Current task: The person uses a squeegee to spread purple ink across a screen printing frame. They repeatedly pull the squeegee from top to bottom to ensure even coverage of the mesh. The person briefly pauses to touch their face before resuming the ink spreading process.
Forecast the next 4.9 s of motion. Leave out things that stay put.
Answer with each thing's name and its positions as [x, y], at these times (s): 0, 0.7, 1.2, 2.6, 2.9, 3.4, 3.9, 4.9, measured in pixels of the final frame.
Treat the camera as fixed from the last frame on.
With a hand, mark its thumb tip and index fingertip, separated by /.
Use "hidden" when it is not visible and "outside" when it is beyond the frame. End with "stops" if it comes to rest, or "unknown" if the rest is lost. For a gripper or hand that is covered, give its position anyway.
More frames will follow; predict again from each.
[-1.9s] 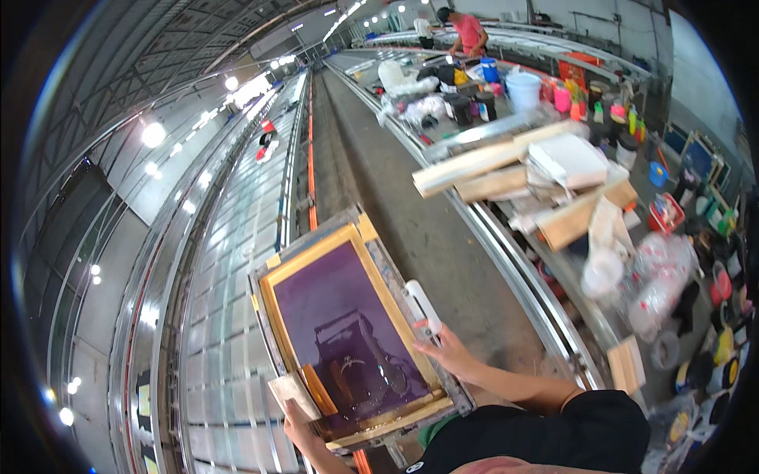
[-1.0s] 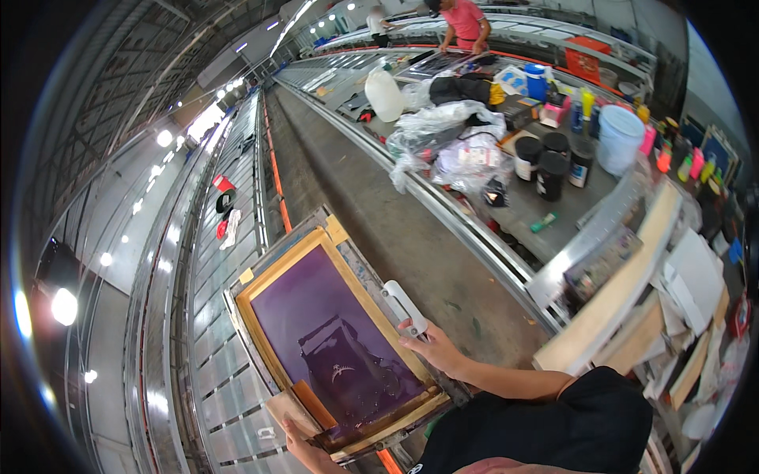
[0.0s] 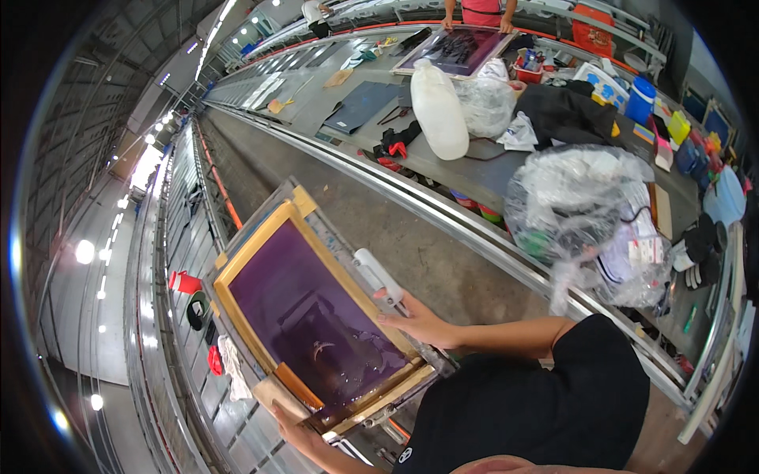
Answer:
screen printing frame with purple mesh: [318, 312] [247, 210] [233, 175] [213, 148] [209, 148] [215, 129] [229, 98] [251, 98]
wooden squeegee with orange blade: [286, 395] [222, 272] [207, 213] [201, 173] [200, 172] [201, 152] [217, 111] [244, 103]
left hand: [271, 409]/[277, 400] [211, 268]/[219, 274] [212, 202]/[216, 211] [195, 171]/[199, 177] [195, 171]/[198, 177] [197, 151]/[201, 154] [214, 111]/[217, 113] [241, 102]/[245, 103]
right hand: [380, 318]/[375, 299] [271, 202]/[273, 195] [246, 164]/[250, 160] [222, 136]/[224, 135] [217, 135]/[218, 135] [222, 116]/[222, 121] [238, 92]/[240, 92] [257, 95]/[259, 95]

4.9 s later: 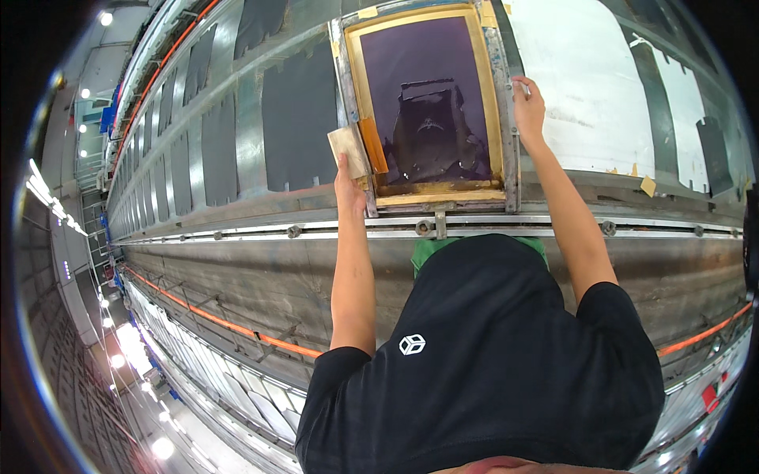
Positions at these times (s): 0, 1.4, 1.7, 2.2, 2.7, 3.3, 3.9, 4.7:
wooden squeegee with orange blade: [355, 150] [391, 172] [459, 154] [398, 167] [469, 158] [476, 168] [470, 172] [471, 159]
left hand: [340, 154]/[352, 149] [395, 185]/[386, 180] [464, 164]/[451, 158] [399, 182]/[388, 172] [460, 173]/[469, 152] [466, 164]/[483, 171] [452, 171]/[472, 172] [458, 170]/[470, 155]
right hand: [515, 84]/[513, 79] [492, 90]/[498, 83] stops

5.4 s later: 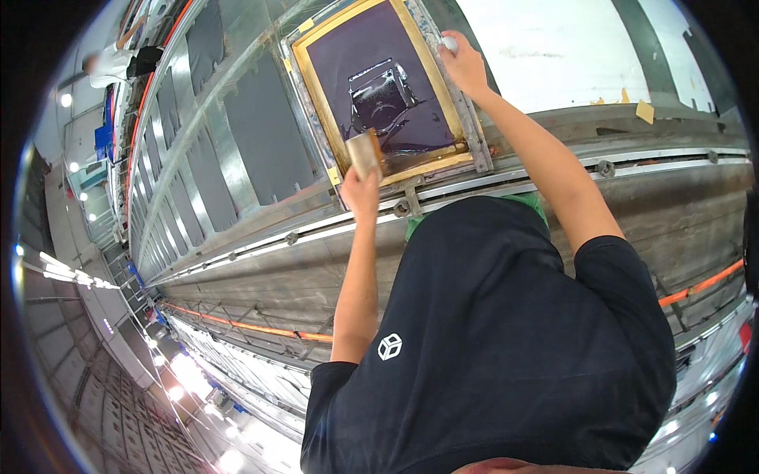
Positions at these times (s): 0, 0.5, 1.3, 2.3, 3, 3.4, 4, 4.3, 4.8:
wooden squeegee with orange blade: [364, 155] [411, 136] [379, 154] [434, 126] [377, 150] [376, 162] [391, 132] [402, 142] [388, 108]
left hand: [373, 168]/[365, 164] [416, 149]/[409, 144] [380, 170]/[374, 153] [416, 125]/[438, 125] [379, 166]/[370, 152] [369, 180]/[366, 167] [384, 146]/[378, 135] [391, 153]/[395, 143] [374, 118]/[381, 102]
right hand: [440, 48]/[445, 36] [440, 47]/[445, 34] [442, 48]/[445, 34] [441, 46]/[445, 32] [442, 45]/[441, 34] [447, 36]/[442, 31] [454, 38]/[451, 31] [460, 43]/[461, 31] [413, 106]/[396, 93]

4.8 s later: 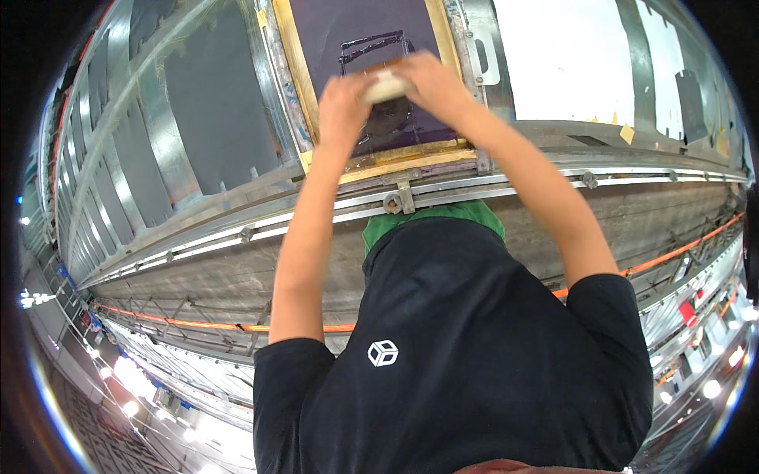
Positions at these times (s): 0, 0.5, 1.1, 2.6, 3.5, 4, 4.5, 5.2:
screen printing frame with purple mesh: [374, 65] [374, 65] [374, 65] [374, 65] [378, 60] [375, 58] [376, 56] [227, 111]
wooden squeegee with orange blade: [382, 85] [378, 53] [381, 50] [343, 131] [412, 145] [374, 101] [387, 130] [256, 177]
left hand: [362, 94]/[376, 77] [355, 69]/[364, 53] [363, 59]/[367, 48] [343, 149]/[330, 144] [398, 158]/[408, 136] [349, 113]/[359, 93] [367, 156]/[378, 134] [246, 197]/[244, 177]
right hand: [410, 87]/[394, 69] [407, 55]/[394, 38] [410, 60]/[398, 39] [439, 120]/[435, 96] [468, 40]/[483, 23] [470, 28]/[469, 22] [474, 12]/[469, 8] [304, 54]/[309, 49]

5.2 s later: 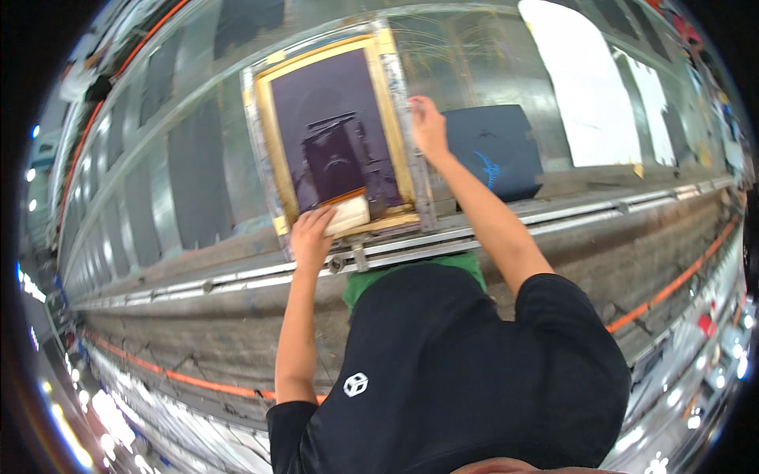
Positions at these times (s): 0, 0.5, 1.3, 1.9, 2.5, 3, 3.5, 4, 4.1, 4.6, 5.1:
screen printing frame with purple mesh: [337, 134] [325, 147] [316, 142] [316, 142] [316, 142] [329, 144] [231, 176] [217, 188] stops
wooden squeegee with orange blade: [344, 212] [342, 233] [339, 191] [339, 191] [341, 201] [333, 173] [245, 235] [207, 228] [207, 210] [208, 201] [199, 187]
left hand: [327, 233]/[333, 209] [324, 251]/[334, 228] [316, 199]/[327, 182] [319, 202]/[328, 186] [322, 214]/[331, 198] [320, 194]/[325, 173] [239, 253]/[236, 231] [201, 243]/[200, 228] [201, 221]/[199, 208] [200, 206]/[199, 195] [194, 193]/[195, 178]
right hand: [412, 102]/[412, 99] [409, 108]/[413, 103] [365, 196]/[354, 175] [365, 199]/[354, 180] [366, 209]/[360, 188] [414, 103]/[414, 99] [304, 128]/[308, 123] [259, 154]/[265, 148] [253, 157]/[259, 147] [217, 201]/[219, 197] [212, 185]/[210, 181]

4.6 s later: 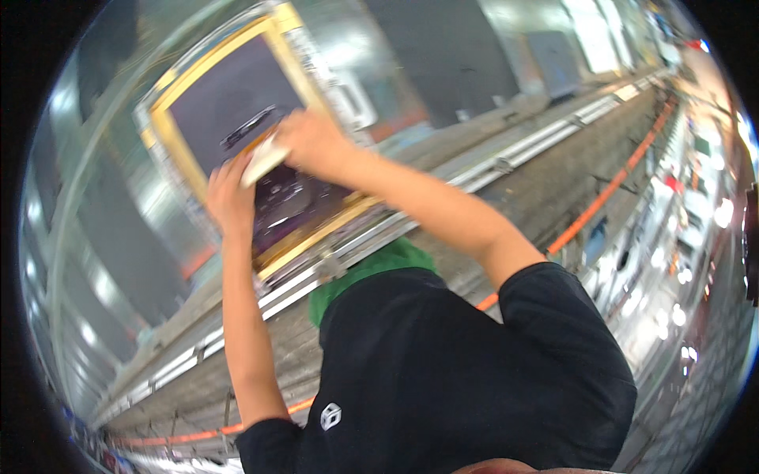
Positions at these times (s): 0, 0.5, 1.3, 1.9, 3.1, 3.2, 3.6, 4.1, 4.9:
screen printing frame with purple mesh: [259, 142] [259, 142] [259, 142] [259, 143] [153, 248] [153, 250] [140, 267] stops
wooden squeegee with orange blade: [266, 158] [243, 142] [278, 160] [253, 148] [194, 315] [196, 317] [138, 255] [155, 275] [149, 257]
left hand: [248, 173]/[249, 154] [229, 158]/[230, 133] [257, 176]/[261, 160] [245, 164]/[243, 146] [198, 335]/[185, 319] [198, 333]/[188, 319] [137, 271]/[131, 257] [153, 286]/[146, 274] [146, 271]/[140, 255]
right hand: [285, 153]/[288, 145] [272, 131]/[268, 125] [305, 158]/[291, 143] [337, 73]/[338, 67] [172, 196]/[179, 183] [174, 197]/[180, 184] [144, 260]/[129, 245] [169, 271]/[153, 264] [161, 251]/[148, 242]

